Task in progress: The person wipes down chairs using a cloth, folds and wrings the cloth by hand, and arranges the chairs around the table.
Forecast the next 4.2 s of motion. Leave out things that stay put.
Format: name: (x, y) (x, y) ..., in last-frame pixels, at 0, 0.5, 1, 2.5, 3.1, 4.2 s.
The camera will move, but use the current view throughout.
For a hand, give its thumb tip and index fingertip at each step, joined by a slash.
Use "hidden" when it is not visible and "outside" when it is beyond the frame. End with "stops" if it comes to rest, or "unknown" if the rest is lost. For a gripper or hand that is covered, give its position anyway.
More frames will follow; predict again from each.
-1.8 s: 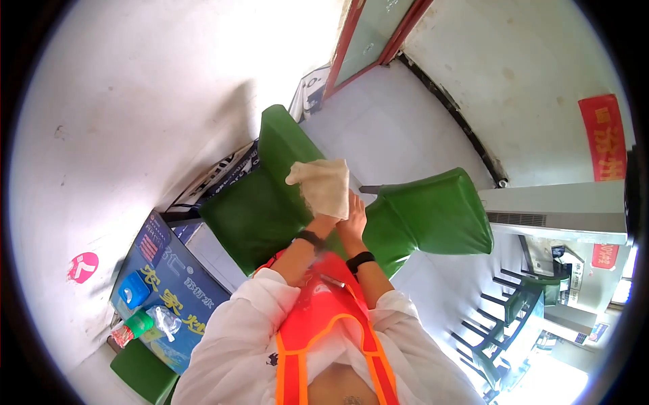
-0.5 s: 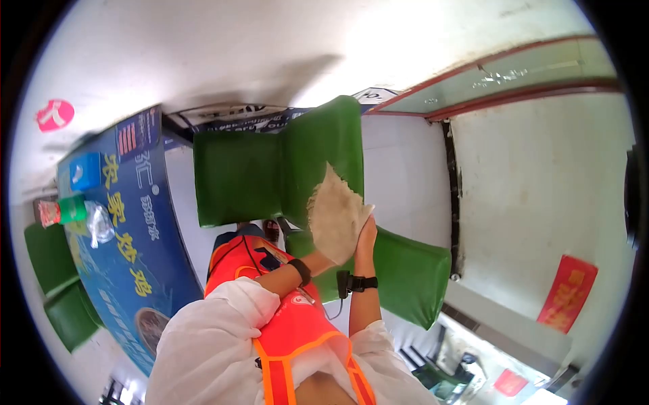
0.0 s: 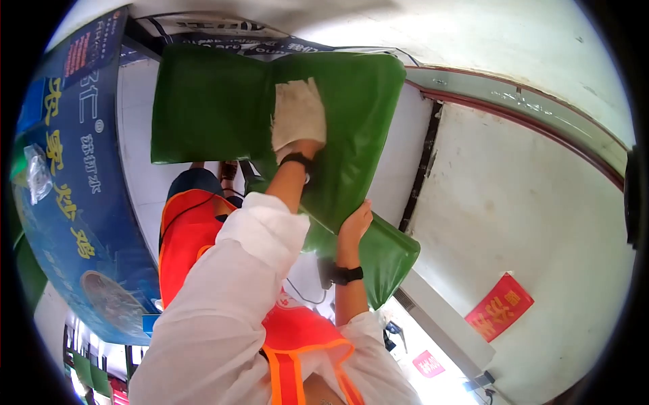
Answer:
beige cleaning cloth: (298, 114) (304, 118) (251, 149) (279, 204) (287, 193) (267, 159)
left hand: (308, 94)/(304, 80) (314, 105)/(313, 95) (255, 145)/(252, 135) (299, 207)/(302, 197) (306, 183)/(321, 189) (286, 185)/(291, 176)

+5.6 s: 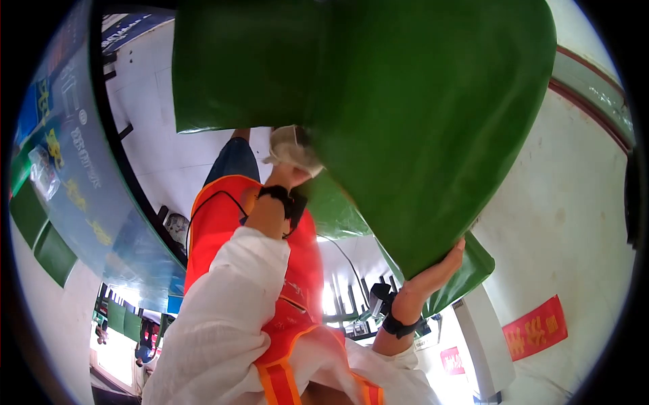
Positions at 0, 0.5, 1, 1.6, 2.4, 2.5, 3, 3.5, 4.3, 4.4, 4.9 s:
beige cleaning cloth: (293, 149) (305, 129) (406, 223) (463, 283) (457, 248) (454, 246) (453, 243) (453, 239) (450, 231) (456, 234) (373, 150)
left hand: (306, 142)/(314, 141) (323, 140)/(333, 141) (398, 258)/(379, 259) (481, 302)/(473, 282) (465, 207)/(486, 197) (465, 206)/(486, 197) (467, 209)/(489, 200) (468, 214)/(493, 206) (513, 182)/(511, 185) (515, 166)/(513, 168) (517, 166)/(516, 176)
right hand: (464, 243)/(450, 221) (456, 239)/(448, 220) (453, 228)/(439, 217) (476, 284)/(466, 268) (420, 248)/(464, 247) (421, 241)/(465, 247) (419, 235)/(463, 243) (419, 235)/(462, 242) (424, 243)/(455, 228) (430, 251)/(458, 232) (377, 158)/(368, 144)

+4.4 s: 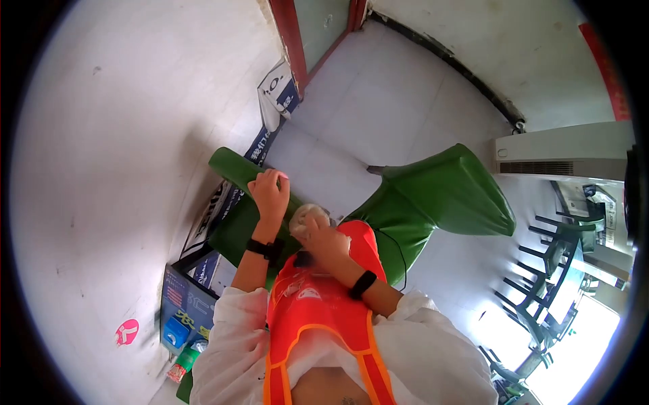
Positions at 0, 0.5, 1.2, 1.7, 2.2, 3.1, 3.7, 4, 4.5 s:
beige cleaning cloth: (309, 221) (306, 220) (298, 216) (299, 205) (317, 208) (302, 202) (314, 203) (280, 188) (302, 203)
left hand: (283, 177)/(283, 179) (279, 180)/(283, 181) (277, 185)/(279, 190) (277, 184)/(279, 190) (278, 183)/(280, 188) (274, 189)/(274, 196) (280, 180)/(282, 188) (276, 175)/(277, 189) (280, 174)/(281, 186)
right hand: (300, 240)/(310, 219) (303, 222)/(307, 218) (297, 215)/(299, 216) (301, 211)/(299, 205) (316, 208)/(318, 209) (302, 201)/(301, 207) (314, 201)/(315, 204) (287, 192)/(281, 191) (302, 205)/(305, 202)

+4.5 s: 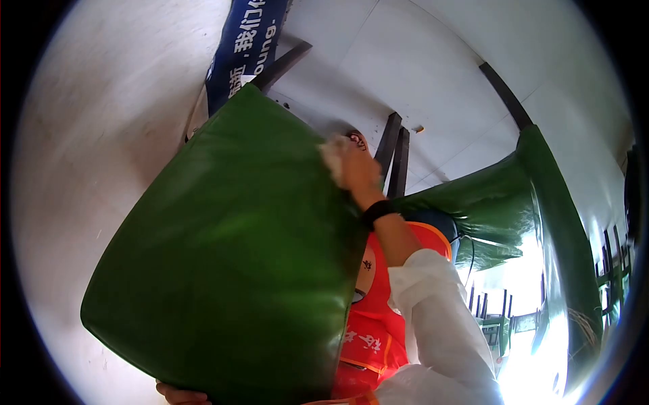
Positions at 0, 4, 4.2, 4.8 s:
beige cleaning cloth: (337, 157) (176, 173) (271, 148) (358, 217)
right hand: (337, 165)/(344, 153) (174, 189)/(178, 167) (283, 158)/(280, 141) (359, 219)/(368, 213)

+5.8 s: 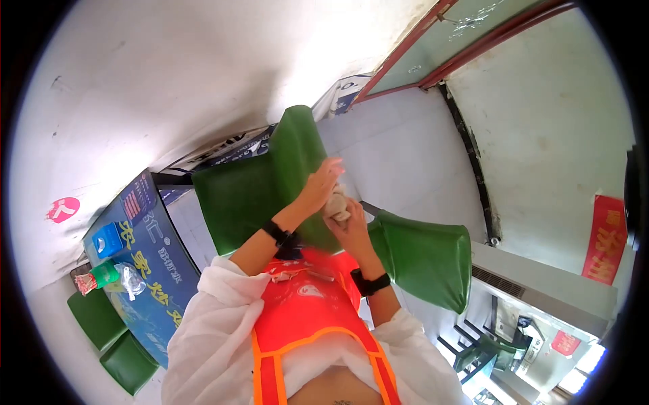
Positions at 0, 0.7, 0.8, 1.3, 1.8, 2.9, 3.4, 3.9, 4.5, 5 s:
beige cleaning cloth: (337, 205) (325, 221) (320, 228) (312, 189) (314, 183) (285, 149) (326, 234) (314, 222) (328, 249) (329, 237)
left hand: (338, 182)/(339, 174) (319, 232)/(318, 212) (317, 235)/(309, 221) (284, 186)/(271, 171) (295, 179)/(293, 169) (291, 159)/(289, 149) (311, 241)/(315, 231) (313, 232)/(317, 225) (312, 252)/(314, 244) (315, 250)/(314, 242)
right hand: (332, 220)/(340, 201) (346, 240)/(346, 225) (350, 238)/(349, 226) (372, 199)/(372, 184) (328, 197)/(335, 171) (318, 138)/(312, 129) (340, 228)/(337, 220) (346, 222)/(342, 215) (351, 244)/(352, 237) (343, 241)/(341, 232)

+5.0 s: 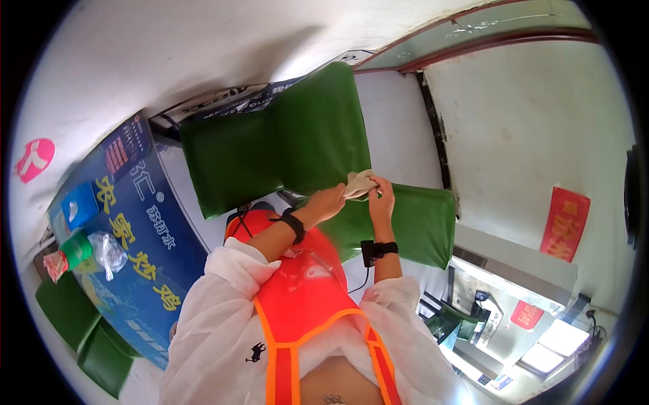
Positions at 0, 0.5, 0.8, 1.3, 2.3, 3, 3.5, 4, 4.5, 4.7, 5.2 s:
beige cleaning cloth: (358, 184) (342, 239) (341, 279) (338, 313) (340, 343) (283, 399) (255, 379) (248, 373) (215, 368) (210, 366) (225, 378)
left hand: (343, 197)/(339, 191) (321, 248)/(315, 244) (323, 290)/(316, 283) (334, 321)/(334, 316) (341, 364)/(340, 362) outside (263, 388)/(260, 386) (242, 373)/(248, 374) (210, 367)/(217, 370) (206, 364)/(213, 368) (220, 383)/(228, 387)
right hand: (373, 188)/(372, 179) (363, 239)/(360, 233) (360, 269)/(355, 264) (339, 307)/(332, 298) (346, 331)/(344, 329) (297, 391)/(295, 389) (281, 381)/(278, 381) (254, 372)/(256, 375) (220, 364)/(221, 368) (215, 362)/(216, 366) (230, 376)/(232, 378)

